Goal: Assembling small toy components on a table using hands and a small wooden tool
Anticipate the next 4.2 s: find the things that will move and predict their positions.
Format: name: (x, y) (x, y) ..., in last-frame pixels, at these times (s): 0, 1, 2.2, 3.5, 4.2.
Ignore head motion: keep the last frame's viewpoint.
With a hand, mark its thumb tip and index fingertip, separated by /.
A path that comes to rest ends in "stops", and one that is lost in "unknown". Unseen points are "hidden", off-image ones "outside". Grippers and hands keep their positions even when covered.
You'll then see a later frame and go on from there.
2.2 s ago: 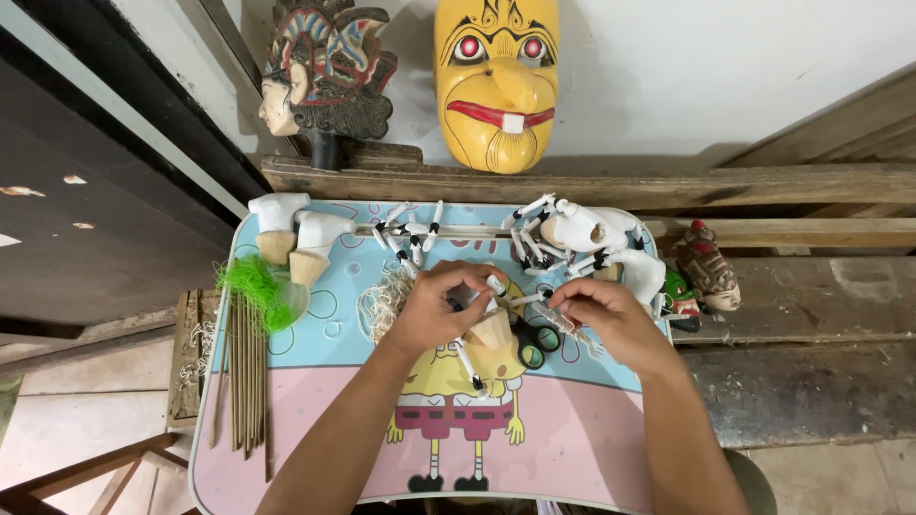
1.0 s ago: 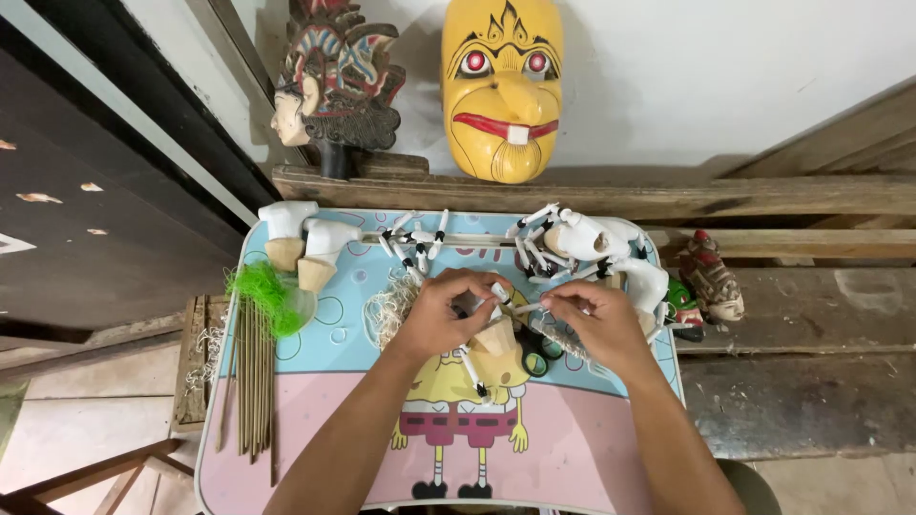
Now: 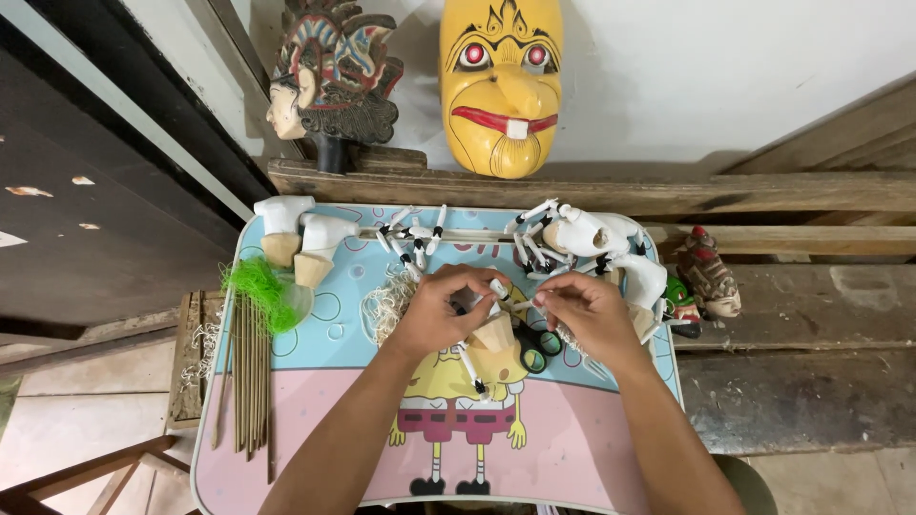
right hand: (544, 301)/(540, 290) (544, 296)/(536, 289) (540, 292)/(535, 289) (540, 283)/(542, 259) (540, 279)/(530, 271)

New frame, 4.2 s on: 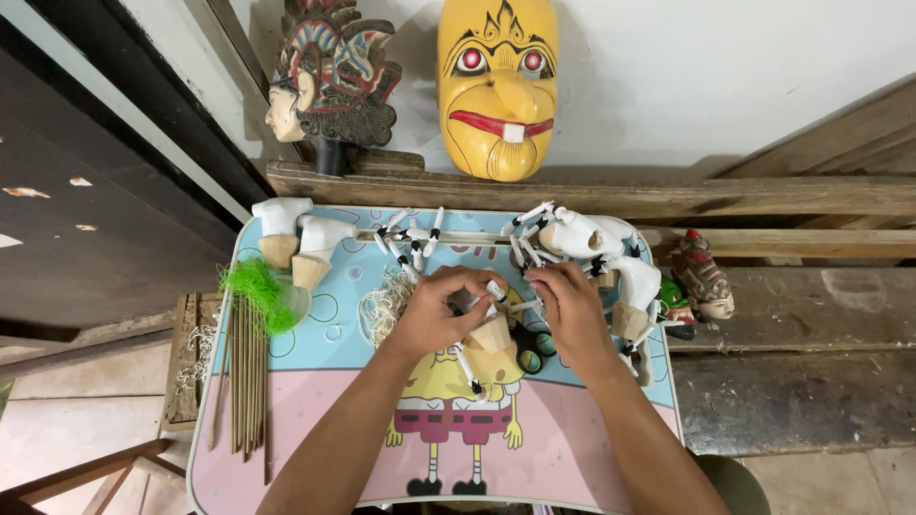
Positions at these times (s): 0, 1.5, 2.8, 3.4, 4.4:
left hand: (496, 298)/(491, 299) (490, 292)/(486, 297) (491, 293)/(487, 298) (485, 276)/(485, 279) (433, 250)/(436, 253)
right hand: (536, 281)/(527, 273) (614, 279)/(610, 279) (499, 309)/(508, 281) (519, 296)/(525, 284) (504, 309)/(514, 297)

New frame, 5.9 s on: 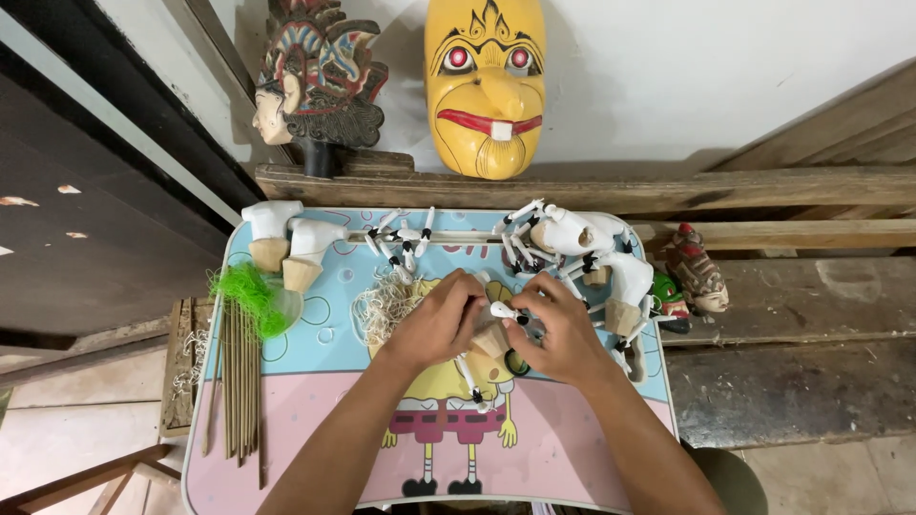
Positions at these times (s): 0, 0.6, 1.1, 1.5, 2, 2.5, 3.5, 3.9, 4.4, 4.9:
white jointed puppet arm: (515, 316) (515, 312) (513, 320) (515, 322) (513, 316) (523, 331) (531, 329) (531, 317) (517, 318) (517, 315)
left hand: (482, 302)/(483, 297) (489, 311)/(488, 311) (490, 319)/(473, 325) (493, 321)/(465, 336) (495, 323)/(469, 335) (503, 326)/(485, 336) (508, 320)/(471, 343) (498, 324)/(468, 337) (502, 328)/(507, 304) (504, 319)/(506, 298)
right hand: (506, 317)/(511, 313) (505, 318)/(501, 303) (490, 328)/(494, 312) (494, 330)/(500, 314) (500, 323)/(502, 312) (505, 331)/(503, 317) (509, 325)/(514, 319) (513, 317)/(516, 308) (500, 322)/(512, 304) (498, 317)/(509, 300)

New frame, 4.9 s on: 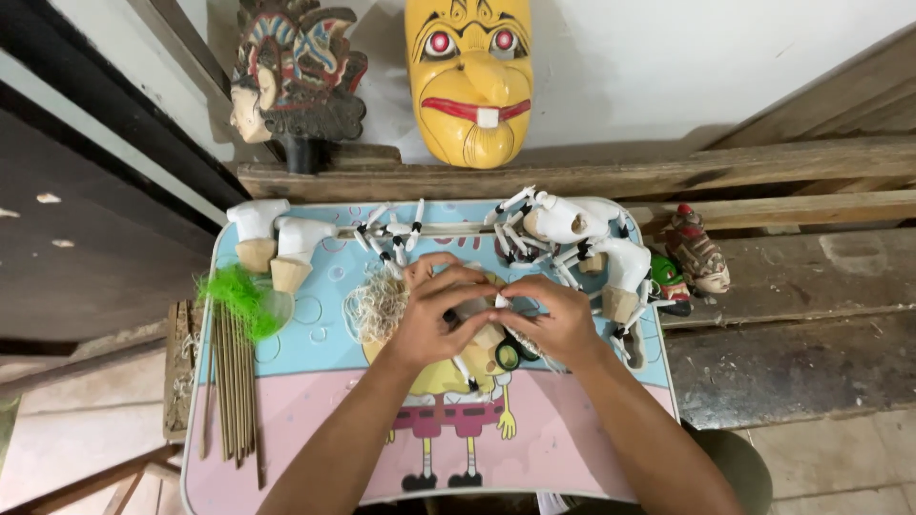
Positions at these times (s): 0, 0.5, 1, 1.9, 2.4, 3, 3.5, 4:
left hand: (497, 312)/(498, 291) (489, 300)/(491, 286) (495, 299)/(494, 282) (494, 296)/(490, 282) (494, 294)/(498, 289) (491, 311)/(471, 317) (494, 309)/(450, 331) (470, 307)/(462, 312)
right hand: (491, 310)/(501, 292) (494, 302)/(496, 290) (503, 291)/(501, 288) (497, 298)/(498, 278) (509, 295)/(503, 279) (498, 307)/(499, 300) (499, 309)/(500, 304) (498, 299)/(498, 289)

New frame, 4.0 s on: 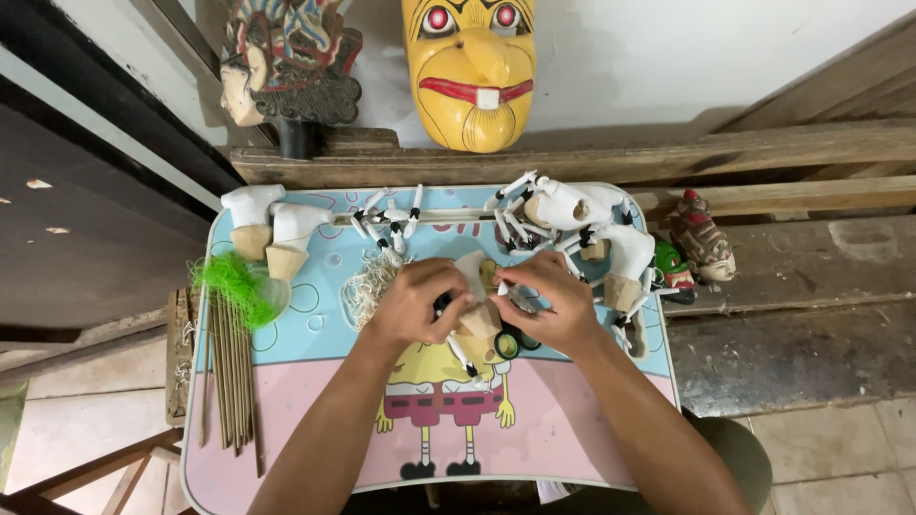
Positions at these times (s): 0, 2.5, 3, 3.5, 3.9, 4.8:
small wooden-handled awl: hidden hidden (330, 424) (455, 262) (462, 268) (482, 266)
right hand: (495, 285)/(495, 275) (505, 274)/(504, 275) (498, 279)/(502, 276) (496, 285)/(499, 278) (487, 288)/(476, 278) (485, 294)/(488, 278)

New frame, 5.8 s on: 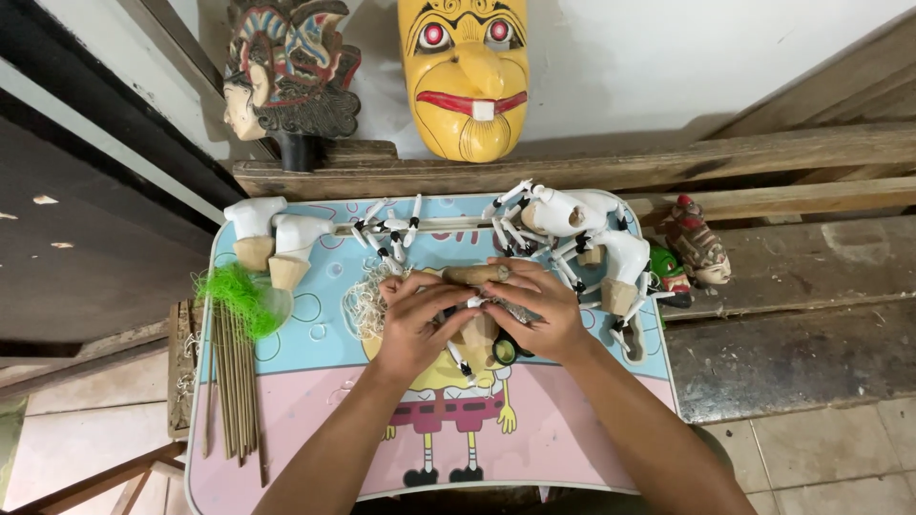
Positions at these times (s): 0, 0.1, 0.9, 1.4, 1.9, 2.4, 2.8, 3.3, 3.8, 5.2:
white jointed puppet arm: (484, 303) (482, 303) (487, 304) (487, 306) (488, 295) (493, 296) (485, 307) (482, 309) (485, 314) (508, 300)
small wooden-handled awl: (477, 275) (475, 274) (483, 276) (483, 278) (514, 259) (528, 304) (520, 312) (514, 318) (510, 323) (565, 276)
left hand: (476, 308)/(473, 291) (476, 307)/(472, 290) (481, 308)/(473, 302) (481, 309)/(472, 300) (480, 310)/(475, 298) (478, 309)/(473, 296) (478, 313)/(476, 295) (483, 316)/(480, 298) (484, 320)/(482, 307) (479, 311)/(474, 294)
right hand: (484, 300)/(485, 285) (483, 298)/(485, 285) (488, 298)/(489, 289) (487, 297)/(490, 288) (511, 289)/(519, 274) (506, 308)/(505, 281) (487, 309)/(480, 297) (489, 311)/(490, 314) (489, 317)/(501, 328) (546, 258)/(545, 262)

